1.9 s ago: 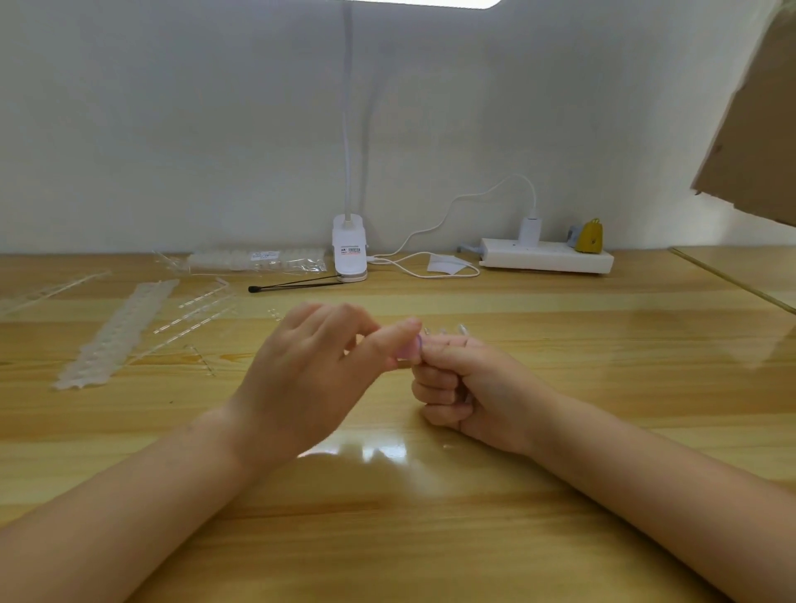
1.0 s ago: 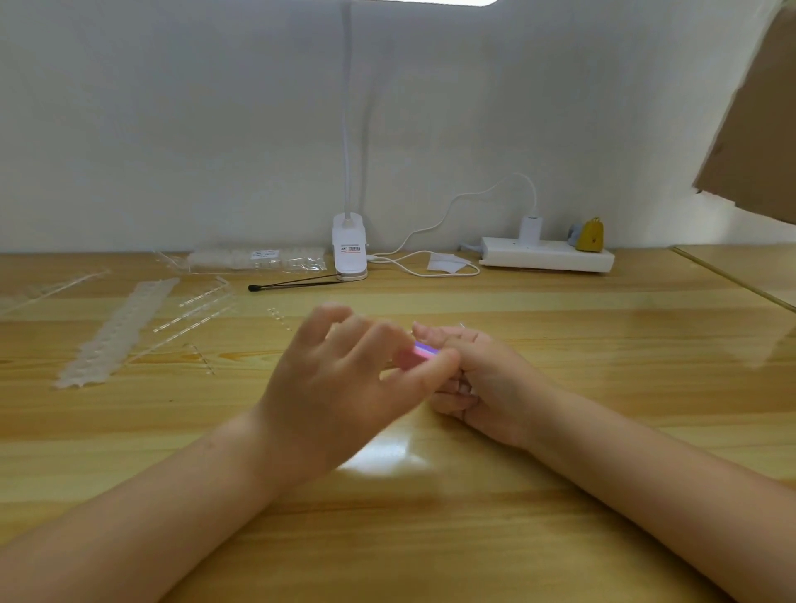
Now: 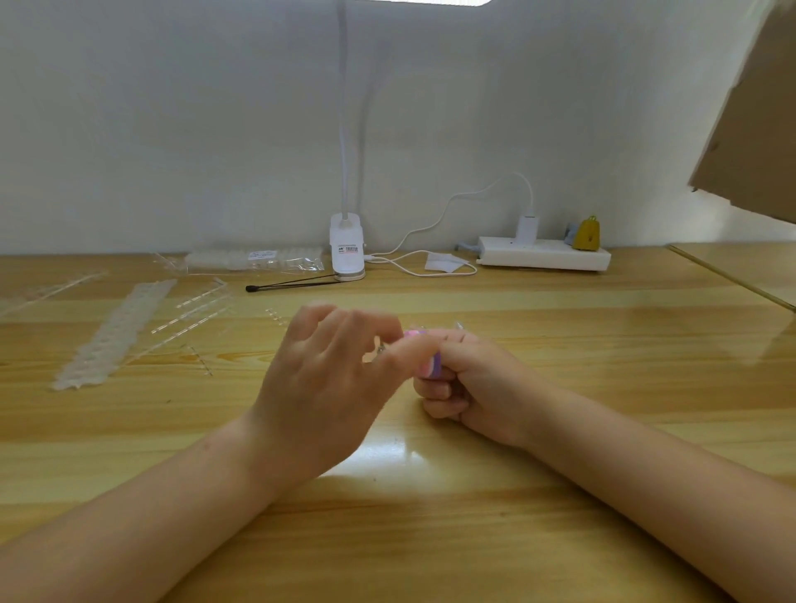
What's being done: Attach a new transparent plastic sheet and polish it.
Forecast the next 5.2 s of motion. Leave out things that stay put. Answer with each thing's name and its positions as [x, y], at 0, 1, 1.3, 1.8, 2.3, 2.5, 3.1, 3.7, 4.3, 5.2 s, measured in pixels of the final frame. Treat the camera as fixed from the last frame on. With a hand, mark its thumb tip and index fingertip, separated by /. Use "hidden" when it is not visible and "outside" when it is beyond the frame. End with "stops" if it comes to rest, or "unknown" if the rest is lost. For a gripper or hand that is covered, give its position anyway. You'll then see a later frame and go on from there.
left hand: [397, 338]/[424, 327] [416, 353]/[424, 357] [411, 352]/[420, 351] [377, 333]/[392, 336] [403, 353]/[423, 361] [385, 330]/[396, 335] [380, 326]/[383, 336] [389, 337]/[401, 340] [396, 352]/[422, 357] [402, 351]/[427, 353]

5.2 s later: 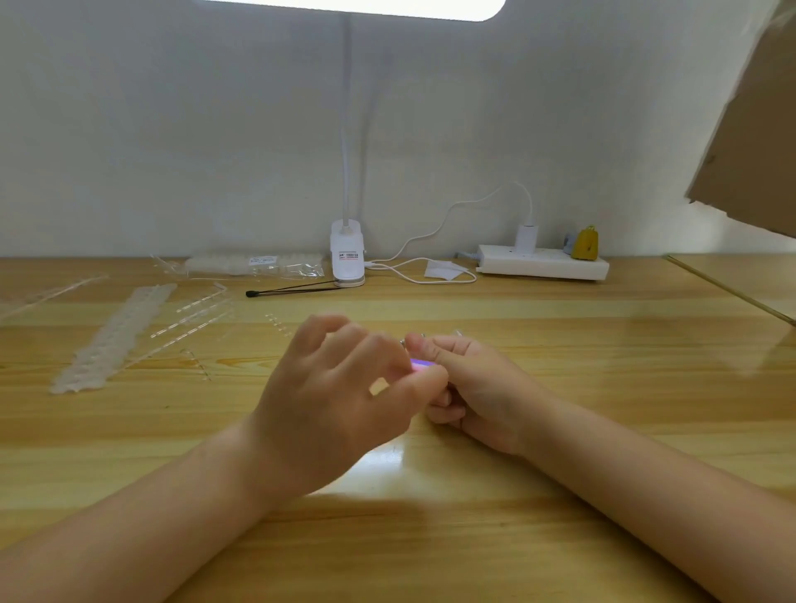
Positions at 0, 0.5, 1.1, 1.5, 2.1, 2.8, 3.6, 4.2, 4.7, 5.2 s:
pink and purple nail buffer: [417, 368] [385, 349] [376, 389] [386, 402] stops
wooden nail stand base: [401, 369] [401, 369] [401, 369] [405, 367] [409, 365] [419, 361] [402, 367] stops
metal nail holder peg: hidden hidden hidden hidden [422, 346] [435, 340] [430, 334] [402, 350] stops
clear plastic nail tip: hidden [417, 363] [417, 354] [406, 359] hidden hidden [376, 347] [396, 349] stops
left hand: [402, 359]/[427, 361] [372, 337]/[386, 338] [383, 387]/[387, 379] [418, 376]/[421, 351] [365, 353]/[361, 342] [380, 361]/[378, 349] [383, 357]/[376, 343] [402, 361]/[401, 338] [404, 363]/[404, 340] [412, 370]/[407, 341]
right hand: [404, 341]/[411, 367] [409, 336]/[419, 368] [413, 328]/[419, 362] [402, 341]/[385, 370] [430, 363]/[428, 368] [428, 337]/[435, 349] [422, 345]/[425, 347] [405, 353]/[404, 353] [405, 358]/[398, 355] [414, 356]/[407, 353]

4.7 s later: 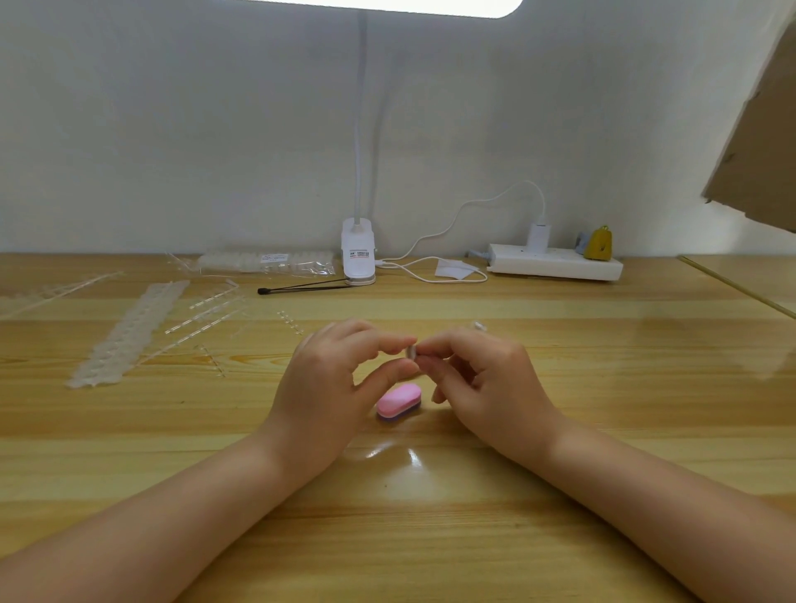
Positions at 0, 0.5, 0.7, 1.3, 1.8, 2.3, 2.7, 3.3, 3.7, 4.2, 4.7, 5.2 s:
pink and purple nail buffer: [399, 400] [399, 400] [399, 400] [399, 400] [399, 400] [399, 400] [399, 400] [399, 400] [399, 400] [402, 400] [385, 340] [442, 369]
metal nail holder peg: [415, 352] [417, 353] [417, 355] [421, 350] [447, 342] hidden hidden hidden [446, 336] hidden hidden hidden
clear plastic nail tip: [410, 352] [412, 353] [413, 352] [417, 347] [447, 334] hidden hidden hidden hidden hidden hidden hidden
clear plastic nail tip: hidden hidden hidden hidden hidden hidden hidden [419, 356] [407, 357] [412, 363] [426, 338] hidden
short strip of clear nail tips: [350, 325] [350, 325] [350, 325] [350, 325] [345, 336] [390, 316] [406, 322] [386, 334] [367, 345] hidden hidden hidden
left hand: [418, 361]/[418, 339] [427, 369]/[421, 340] [417, 355]/[411, 366] [404, 345]/[401, 362] [336, 339]/[321, 332] [398, 341]/[362, 318] [410, 365]/[382, 317] [358, 364]/[371, 336] [373, 343]/[369, 334] [416, 377]/[402, 374] [396, 344]/[390, 328] [426, 367]/[441, 354]
right hand: [418, 357]/[411, 353] [427, 355]/[421, 352] [424, 355]/[420, 351] [427, 354]/[423, 352] [446, 339]/[446, 349] [432, 336]/[440, 363] [426, 338]/[429, 350] [415, 360]/[422, 377] [408, 357]/[414, 366] [413, 360]/[414, 370] [429, 345]/[430, 348] [427, 347]/[432, 358]

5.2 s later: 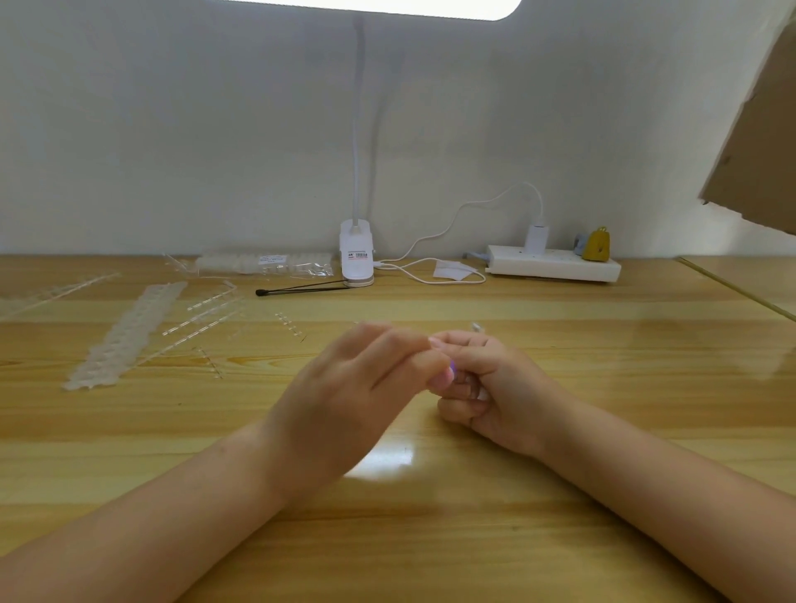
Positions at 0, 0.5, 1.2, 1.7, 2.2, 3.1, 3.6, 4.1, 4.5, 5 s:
pink and purple nail buffer: [440, 370] [409, 347] [426, 348] [412, 350] [454, 383] [442, 376] [436, 372] [406, 352] [440, 379] [399, 347]
left hand: [424, 369]/[439, 355] [399, 348]/[409, 329] [416, 343]/[426, 318] [401, 342]/[411, 323] [426, 370]/[453, 353] [368, 348]/[401, 327] [415, 369]/[441, 357] [401, 349]/[413, 327] [422, 368]/[434, 352] [391, 344]/[401, 331]
right hand: [425, 349]/[429, 360] [429, 342]/[427, 352] [426, 347]/[427, 353] [423, 354]/[430, 362] [414, 368]/[437, 374] [427, 338]/[436, 353] [420, 350]/[427, 366] [415, 357]/[429, 369] [419, 355]/[433, 369] [415, 358]/[427, 371]

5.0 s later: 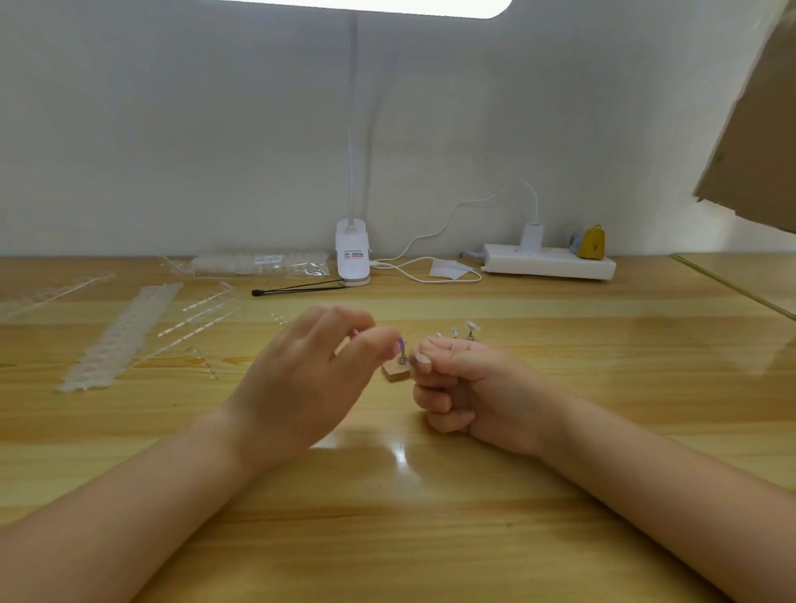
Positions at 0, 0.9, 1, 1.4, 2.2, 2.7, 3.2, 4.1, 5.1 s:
pink and purple nail buffer: [394, 346] [404, 352] [375, 339] [426, 367] [416, 364] [422, 357] [396, 344] [385, 339] [420, 358]
left hand: [386, 343]/[395, 330] [396, 356]/[415, 341] [382, 346]/[396, 329] [407, 360]/[426, 344] [399, 361]/[422, 344] [410, 353]/[421, 336] [384, 348]/[401, 325] [378, 346]/[383, 326] [417, 360]/[424, 334]
right hand: [410, 356]/[422, 369] [414, 342]/[419, 359] [419, 337]/[425, 355] [414, 343]/[425, 363] [412, 347]/[425, 371] [407, 350]/[417, 365] [414, 344]/[425, 367] [416, 349]/[405, 353] [419, 336]/[416, 363]

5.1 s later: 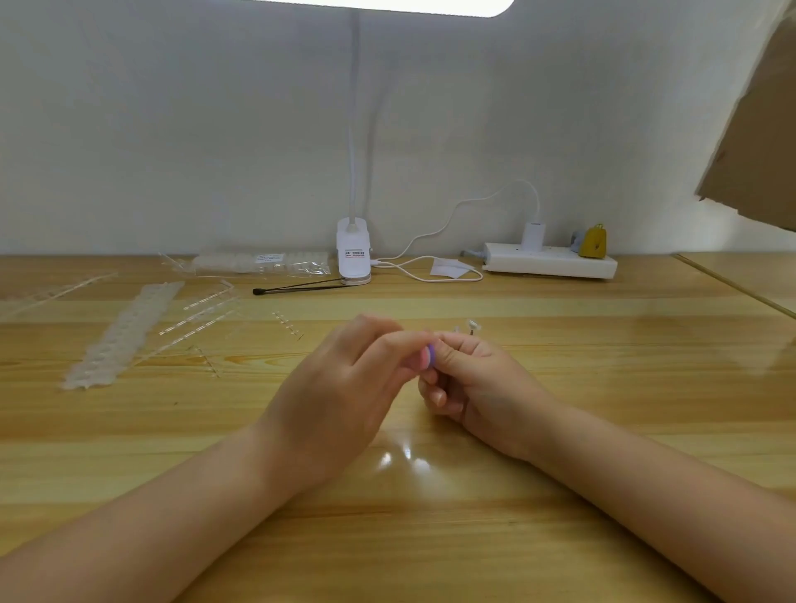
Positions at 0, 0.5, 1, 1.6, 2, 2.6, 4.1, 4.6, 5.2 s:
pink and purple nail buffer: [420, 357] [398, 337] [407, 347] [436, 368] [413, 350] [420, 359] [384, 396] stops
wooden nail stand base: [403, 370] [403, 370] [403, 370] [403, 370] [403, 370] hidden [421, 362] [419, 365] [409, 366]
clear plastic nail tip: [417, 352] [421, 353] [425, 352] hidden hidden hidden [386, 350] [389, 348] [392, 345]
left hand: [417, 359]/[425, 333] [390, 342]/[397, 315] [392, 356]/[412, 326] [436, 364]/[435, 343] [398, 357]/[414, 329] [414, 362]/[422, 337] [395, 357]/[387, 351] [400, 368]/[393, 355] [400, 353]/[389, 344]
right hand: [420, 335]/[417, 362] [420, 332]/[420, 364] [423, 334]/[422, 361] [416, 340]/[422, 362] [417, 338]/[425, 362] [418, 336]/[425, 362] [426, 343]/[430, 350] [417, 337]/[427, 346] [421, 347]/[421, 352]

